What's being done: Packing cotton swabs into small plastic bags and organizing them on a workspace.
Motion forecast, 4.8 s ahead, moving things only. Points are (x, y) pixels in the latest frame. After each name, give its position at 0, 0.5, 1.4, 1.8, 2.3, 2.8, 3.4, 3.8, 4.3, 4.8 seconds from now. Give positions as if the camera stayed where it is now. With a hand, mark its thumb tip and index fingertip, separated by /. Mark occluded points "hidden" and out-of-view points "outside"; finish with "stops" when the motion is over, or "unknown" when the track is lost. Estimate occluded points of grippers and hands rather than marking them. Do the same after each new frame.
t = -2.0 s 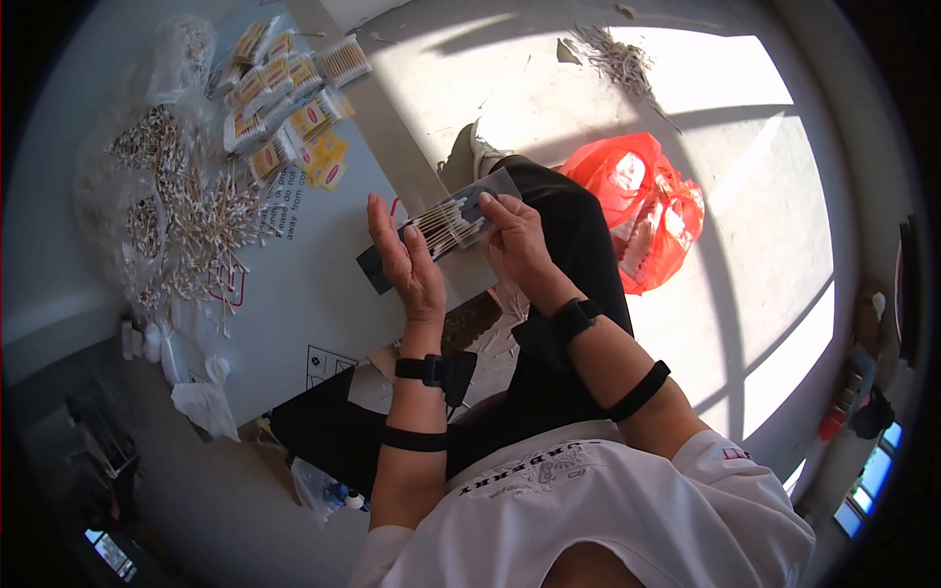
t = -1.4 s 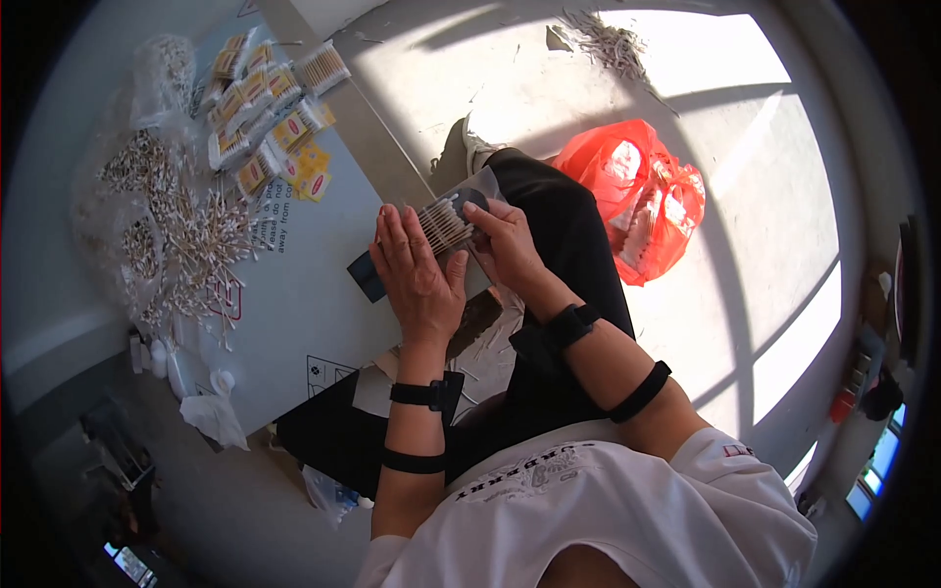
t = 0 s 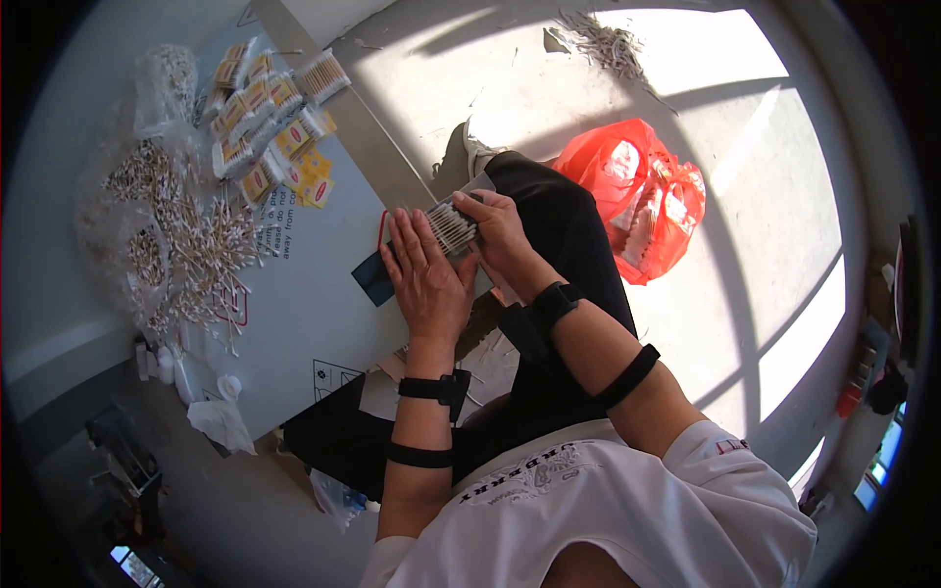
dark flat loading plate: (373, 278) (375, 276) (372, 277) (392, 270) (383, 276) (381, 272) (378, 266) (378, 266) (364, 273) (403, 247)
yellow paper label: hidden hidden hidden hidden (296, 194) (300, 229) (454, 297) (415, 273) (427, 244) (429, 238)
right hand: (457, 192)/(454, 205) (451, 192)/(452, 205) (445, 212)/(445, 214) (460, 212)/(455, 217) (460, 216)/(452, 220) (450, 213)/(444, 215) (451, 281)/(456, 276) (480, 207)/(497, 199) (446, 218)/(446, 212) (454, 210)/(453, 218)

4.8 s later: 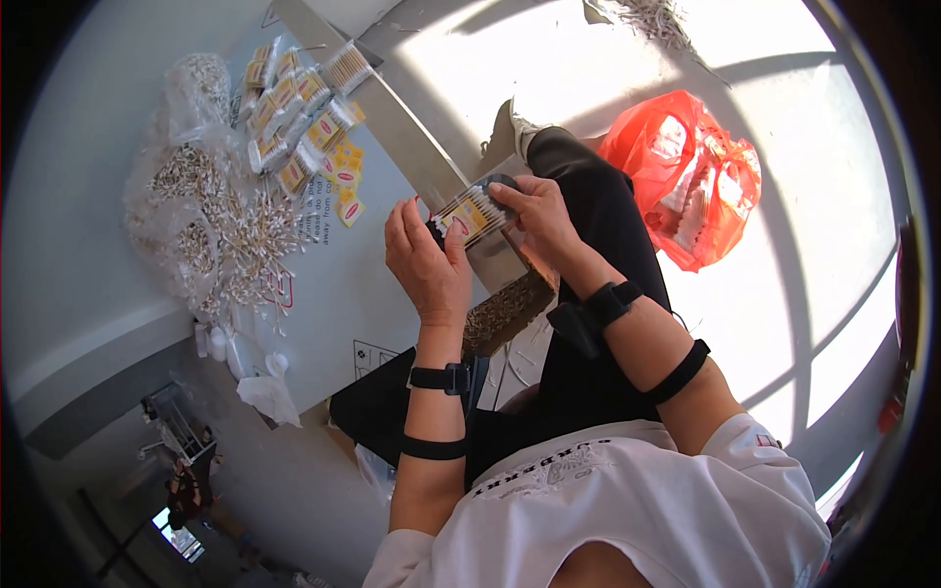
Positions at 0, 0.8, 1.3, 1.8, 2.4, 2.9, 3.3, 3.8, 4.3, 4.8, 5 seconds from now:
dark flat loading plate: (435, 232) (402, 256) (396, 266) (392, 262) (370, 273) (316, 297) stops
left hand: (458, 228)/(417, 207) (491, 260)/(424, 235) (505, 254)/(442, 220) (509, 242)/(442, 207) (439, 255)/(390, 233) (325, 250)/(283, 223) (308, 240)/(263, 221) (321, 233)/(287, 217) (321, 241)/(308, 235) (331, 251)/(318, 249) (350, 263)/(337, 258)
right hand: (489, 193)/(489, 200) (500, 203)/(504, 217) (501, 199)/(508, 219) (484, 191)/(483, 196) (536, 163)/(546, 146) (316, 240)/(316, 204) (334, 235)/(337, 218) (349, 236)/(357, 227) (376, 247)/(382, 240) (347, 218)/(335, 207) (333, 189)/(321, 183)

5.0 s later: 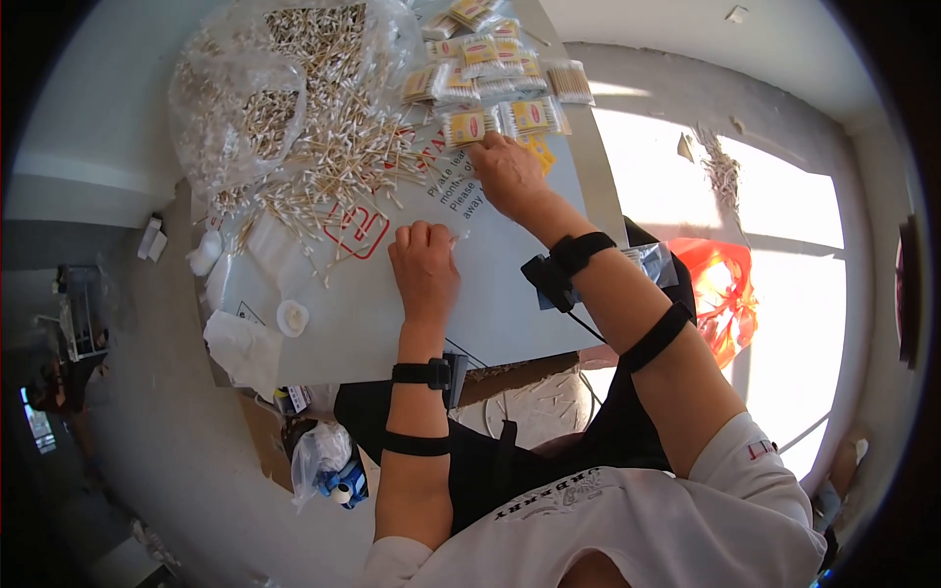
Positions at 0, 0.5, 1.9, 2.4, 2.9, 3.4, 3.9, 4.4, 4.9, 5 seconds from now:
bunch of cotton swabs: (453, 240) (467, 267) (477, 263) (476, 272) (479, 274) stops
left hand: (453, 251)/(446, 237) (487, 285)/(439, 239) (500, 294)/(461, 248) (501, 304)/(459, 258) (506, 299)/(462, 252) (505, 303)/(465, 254) stops
right hand: (480, 171)/(475, 157) (440, 186)/(453, 175) (461, 193)/(470, 192) (469, 242)/(477, 233) (496, 270)/(506, 265) (446, 199)/(450, 197) (482, 236)/(486, 233) (431, 226)/(429, 227) (470, 240)/(473, 229) (427, 217)/(435, 202)

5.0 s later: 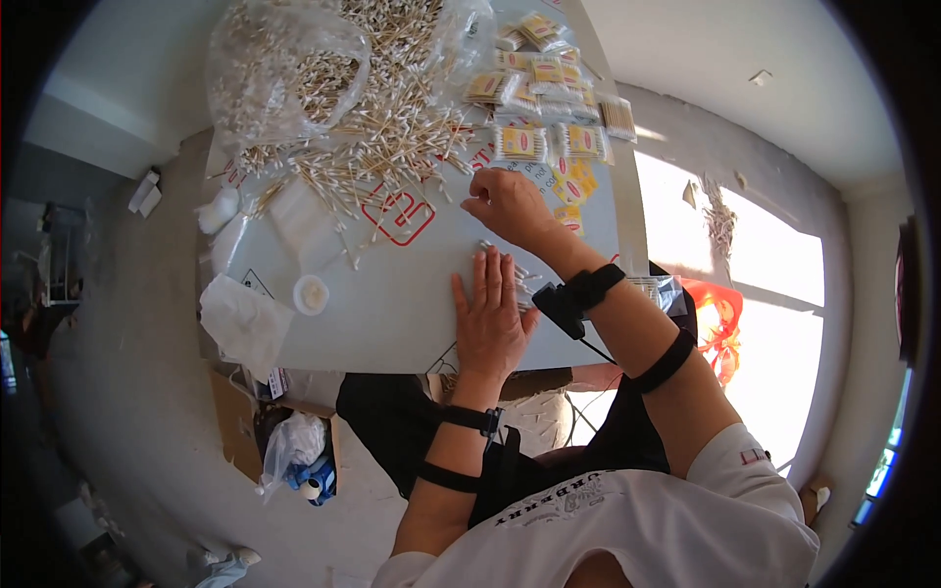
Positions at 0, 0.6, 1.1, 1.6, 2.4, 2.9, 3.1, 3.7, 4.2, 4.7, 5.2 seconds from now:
bunch of cotton swabs: (516, 279) (517, 280) (515, 275) (518, 278) (510, 279) (524, 276) (528, 286) (535, 295) (544, 294) stops
left hand: (531, 309)/(506, 260) (533, 310)/(506, 257) (535, 293)/(506, 236) (535, 297)/(508, 245) (497, 258)/(467, 218) (511, 267)/(504, 231) (515, 285)/(510, 253) (504, 273)/(490, 243) (533, 291)/(509, 250) (544, 312)/(528, 262) (541, 291)/(514, 246)
right hand: (469, 215)/(478, 202) (510, 222)/(515, 219) (511, 231)/(515, 225) (481, 194)/(481, 190) (548, 261)/(545, 233) (545, 238)/(535, 215) (551, 249)/(542, 226) (563, 254)/(547, 231) (573, 258)/(561, 236) (579, 273)/(567, 249) (569, 272)/(562, 248)

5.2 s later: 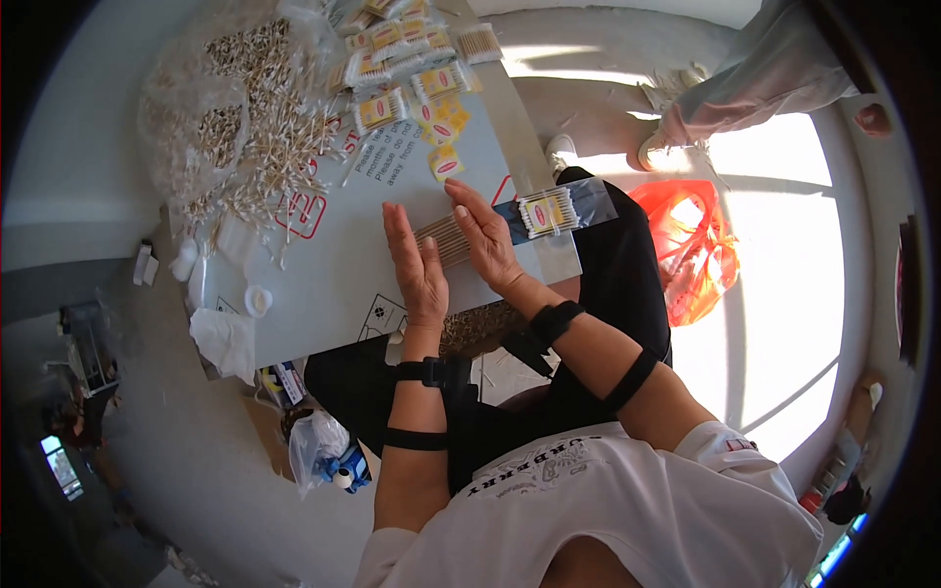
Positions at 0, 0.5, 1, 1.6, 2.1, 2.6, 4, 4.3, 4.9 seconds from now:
dark flat loading plate: (509, 222) (509, 222) (509, 222) (509, 222) (502, 224) (464, 229) (459, 233) stops
bunch of cotton swabs: (444, 243) (449, 250) (448, 250) (450, 238) (469, 231) (509, 220) (509, 221) (513, 221) (543, 216)
left hand: (433, 237)/(398, 204) (467, 268)/(430, 222) (463, 269)/(432, 225) (465, 271)/(429, 229) (484, 264)/(452, 218) (532, 252)/(504, 203) (491, 211)/(465, 183) (502, 210)/(474, 181) (533, 234)/(523, 209)
right hand: (458, 210)/(449, 189) (465, 258)/(445, 225) (467, 265)/(446, 229) (475, 254)/(460, 216) (527, 233)/(533, 180) unknown

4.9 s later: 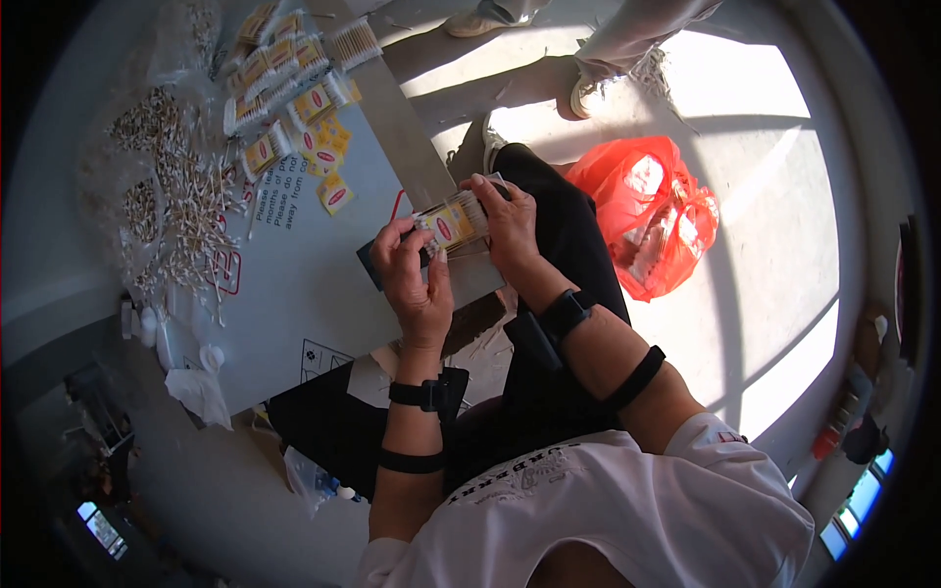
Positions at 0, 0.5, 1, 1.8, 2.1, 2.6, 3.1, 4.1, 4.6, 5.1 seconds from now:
dark flat loading plate: (370, 263) (385, 249) (379, 245) (382, 260) (381, 261) (377, 262) (413, 238) (393, 244) (373, 260) (376, 260)
bunch of cotton swabs: (456, 223) (453, 222) (454, 222) (465, 217) (463, 219) (466, 216) (467, 210) (457, 203) (454, 217) (455, 220)
left hand: (443, 250)/(424, 225) (440, 275)/(435, 272) (433, 260)/(429, 262) (429, 223)/(398, 178) unknown
right hand: (473, 178)/(463, 188) (473, 176)/(463, 184) (471, 176)/(463, 185) (475, 177)/(463, 187) (475, 178)/(463, 190) (492, 174)/(478, 183) (508, 168)/(505, 162) (507, 179)/(498, 194) (475, 174)/(464, 187) (467, 182)/(462, 200)

